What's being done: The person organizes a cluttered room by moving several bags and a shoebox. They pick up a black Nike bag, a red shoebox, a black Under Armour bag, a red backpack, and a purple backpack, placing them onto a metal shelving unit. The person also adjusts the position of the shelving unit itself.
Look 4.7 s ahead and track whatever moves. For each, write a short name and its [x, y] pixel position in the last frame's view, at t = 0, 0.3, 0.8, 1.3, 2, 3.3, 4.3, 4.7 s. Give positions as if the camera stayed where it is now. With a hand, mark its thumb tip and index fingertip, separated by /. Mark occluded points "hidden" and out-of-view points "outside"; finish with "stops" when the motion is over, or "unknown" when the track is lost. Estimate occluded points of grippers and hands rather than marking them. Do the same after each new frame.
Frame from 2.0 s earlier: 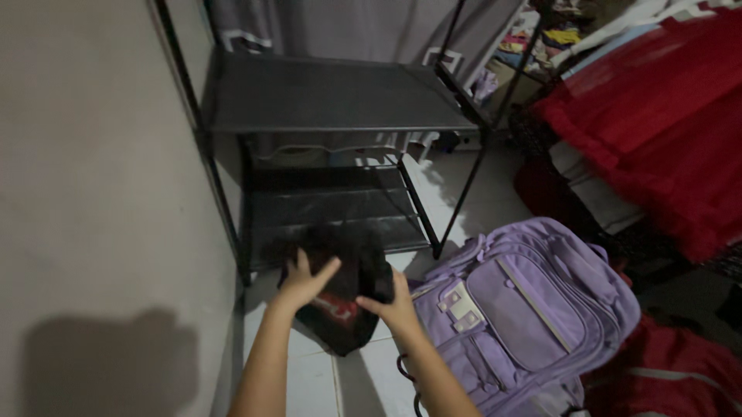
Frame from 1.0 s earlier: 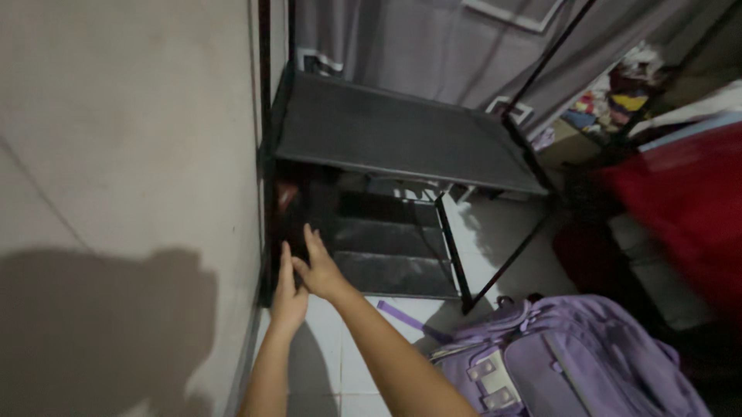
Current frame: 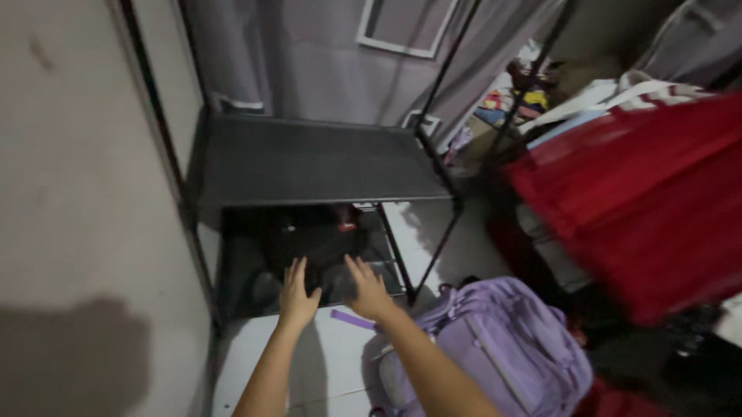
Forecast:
black bag with red logo: [311, 237] [311, 237] [311, 237] [311, 237] [323, 250] [255, 250] [243, 242] [241, 245]
left hand: [319, 291]/[303, 258] [344, 264]/[337, 230] [346, 243]/[352, 213] [310, 255]/[296, 226] [305, 254]/[301, 241] [266, 272]/[218, 274] [257, 262]/[223, 270] [278, 263]/[244, 283]
right hand: [342, 302]/[348, 255] [379, 297]/[381, 248] [386, 263]/[382, 219] [319, 249]/[332, 247] [351, 268]/[356, 256] [310, 303]/[319, 265] [339, 320]/[349, 290] [349, 319]/[361, 287]

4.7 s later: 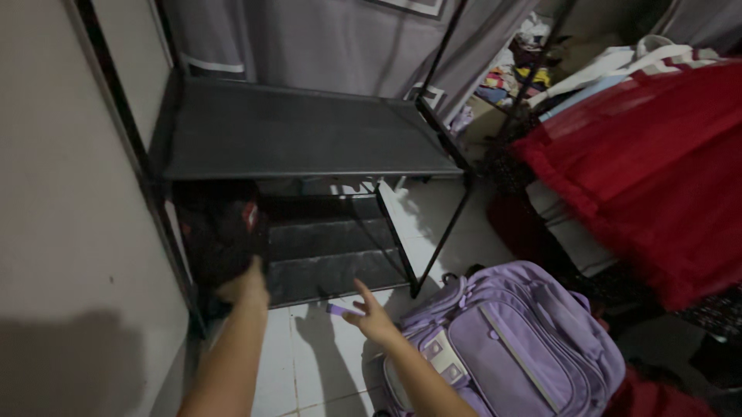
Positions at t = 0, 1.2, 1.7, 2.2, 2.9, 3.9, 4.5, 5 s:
purple backpack: [510, 347] [492, 374] [413, 376] [349, 331] [341, 334] [337, 274] [319, 242] [303, 241]
left hand: [264, 255]/[226, 277] [473, 307]/[468, 258] [380, 276]/[376, 256] [279, 275]/[285, 253] [317, 290]/[299, 278] [320, 216]/[311, 204] [270, 214]/[263, 201] [235, 224]/[221, 204]
right hand: [344, 316]/[357, 280] [535, 293]/[534, 275] [440, 292]/[454, 247] [377, 369]/[405, 315] [379, 380]/[437, 351] [408, 287]/[413, 258] [343, 290]/[376, 260] [324, 293]/[351, 263]

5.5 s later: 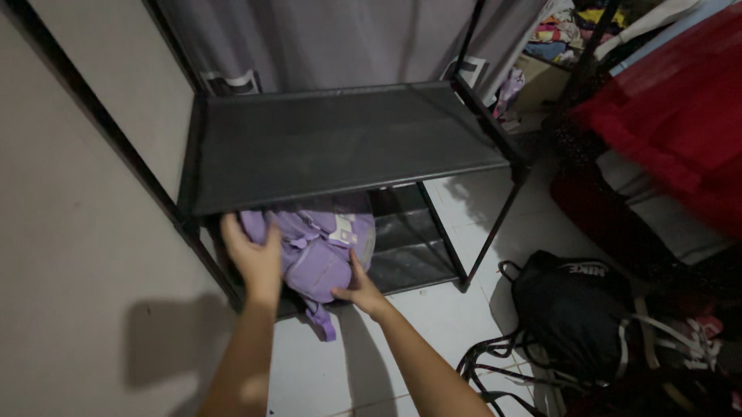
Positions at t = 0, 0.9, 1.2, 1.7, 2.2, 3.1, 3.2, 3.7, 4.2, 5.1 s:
red backpack: outside outside outside outside outside outside outside outside [540, 397] [408, 271]
left hand: [279, 222]/[235, 204] [289, 243]/[248, 226] [286, 237]/[242, 224] [343, 289]/[351, 262] [517, 323]/[532, 281] outside/[674, 390] outside/[684, 397] outside/[661, 400] [467, 293]/[456, 286] [345, 225]/[344, 220]
right hand: [333, 293]/[354, 251] [337, 284]/[347, 274] [327, 283]/[327, 278] [378, 299]/[402, 267] [541, 297]/[590, 261] [729, 393]/outside [738, 395]/outside [723, 381]/[735, 409] [568, 317]/[609, 269] [431, 330]/[426, 321]

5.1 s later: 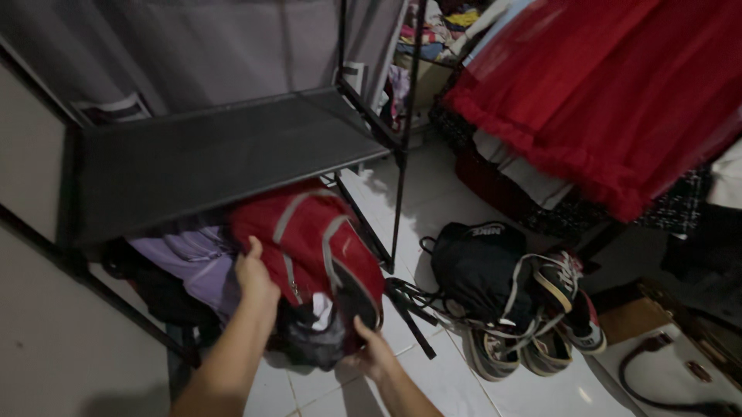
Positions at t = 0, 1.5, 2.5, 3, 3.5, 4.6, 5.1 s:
red backpack: [313, 264] [298, 223] [304, 225] [313, 218] stops
black Nike drawstring bag: [481, 276] [481, 276] [481, 276] [481, 276] [473, 262] [452, 270] [457, 271]
left hand: [252, 234]/[254, 232] [271, 230]/[265, 233] [266, 225]/[257, 225] [331, 264]/[292, 262] [404, 293]/[381, 281] [456, 296]/[435, 288] [451, 298]/[441, 286]
right hand: [356, 319]/[356, 315] [330, 255]/[352, 222] [338, 276]/[347, 242] [363, 282]/[362, 243] [472, 306]/[484, 264] [482, 311]/[492, 294] [468, 309]/[477, 289]

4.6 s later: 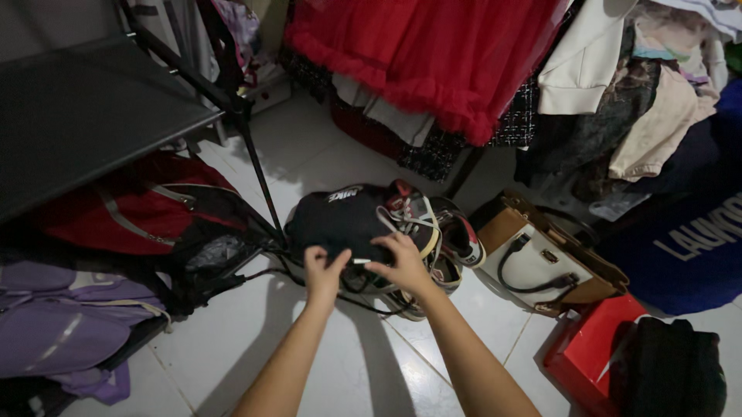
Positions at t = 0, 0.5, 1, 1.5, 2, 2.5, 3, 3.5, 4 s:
black Nike drawstring bag: [340, 228] [343, 229] [354, 234] [341, 234] [348, 235] [356, 245] [346, 233] [316, 302] [320, 291]
left hand: [348, 254]/[327, 251] [340, 259]/[327, 250] [316, 257]/[316, 241] [327, 266]/[330, 251] [287, 263]/[298, 246] [316, 246]/[322, 242] [287, 229]/[299, 165] [325, 227]/[309, 192] [273, 213]/[267, 207]
right hand: [370, 265]/[377, 244] [356, 267]/[360, 246] [412, 239]/[413, 223] [386, 236]/[392, 223] [412, 254]/[417, 229] [409, 238]/[413, 217] [398, 217]/[406, 194] [335, 219]/[332, 163] [367, 249]/[365, 230]

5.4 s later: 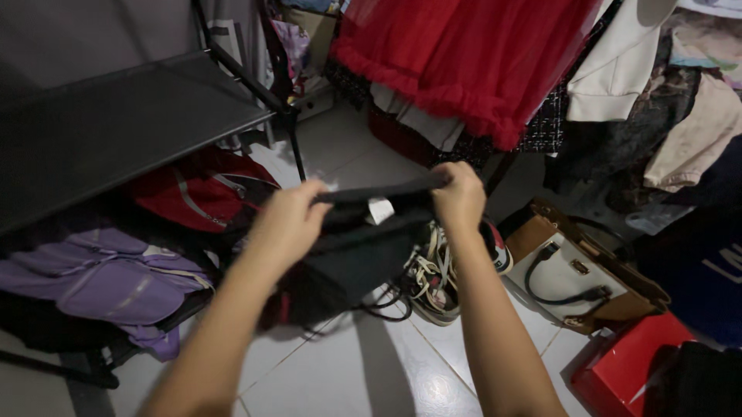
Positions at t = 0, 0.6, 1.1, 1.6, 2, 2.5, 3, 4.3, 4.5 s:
black Nike drawstring bag: [354, 253] [329, 227] [352, 246] [359, 257] [362, 253] [353, 252] [354, 241] [298, 259] [291, 266]
black sneaker with red tongue: [440, 207] [440, 207] [440, 207] [440, 207] [410, 201] [421, 181] [437, 140] [353, 194] [319, 206]
left hand: [328, 203]/[323, 191] [294, 222]/[308, 187] [331, 247]/[339, 206] [354, 249]/[353, 209] [353, 246]/[355, 210] [355, 250]/[356, 209] [341, 229]/[335, 194] [292, 238]/[292, 181] [293, 244]/[292, 185]
right hand: [438, 183]/[437, 172] [383, 176]/[369, 157] [367, 267]/[352, 259] [427, 207]/[424, 196] [421, 236]/[439, 221] [449, 190]/[460, 182] [484, 148]/[484, 139] [386, 178]/[387, 164] [357, 201]/[358, 178]

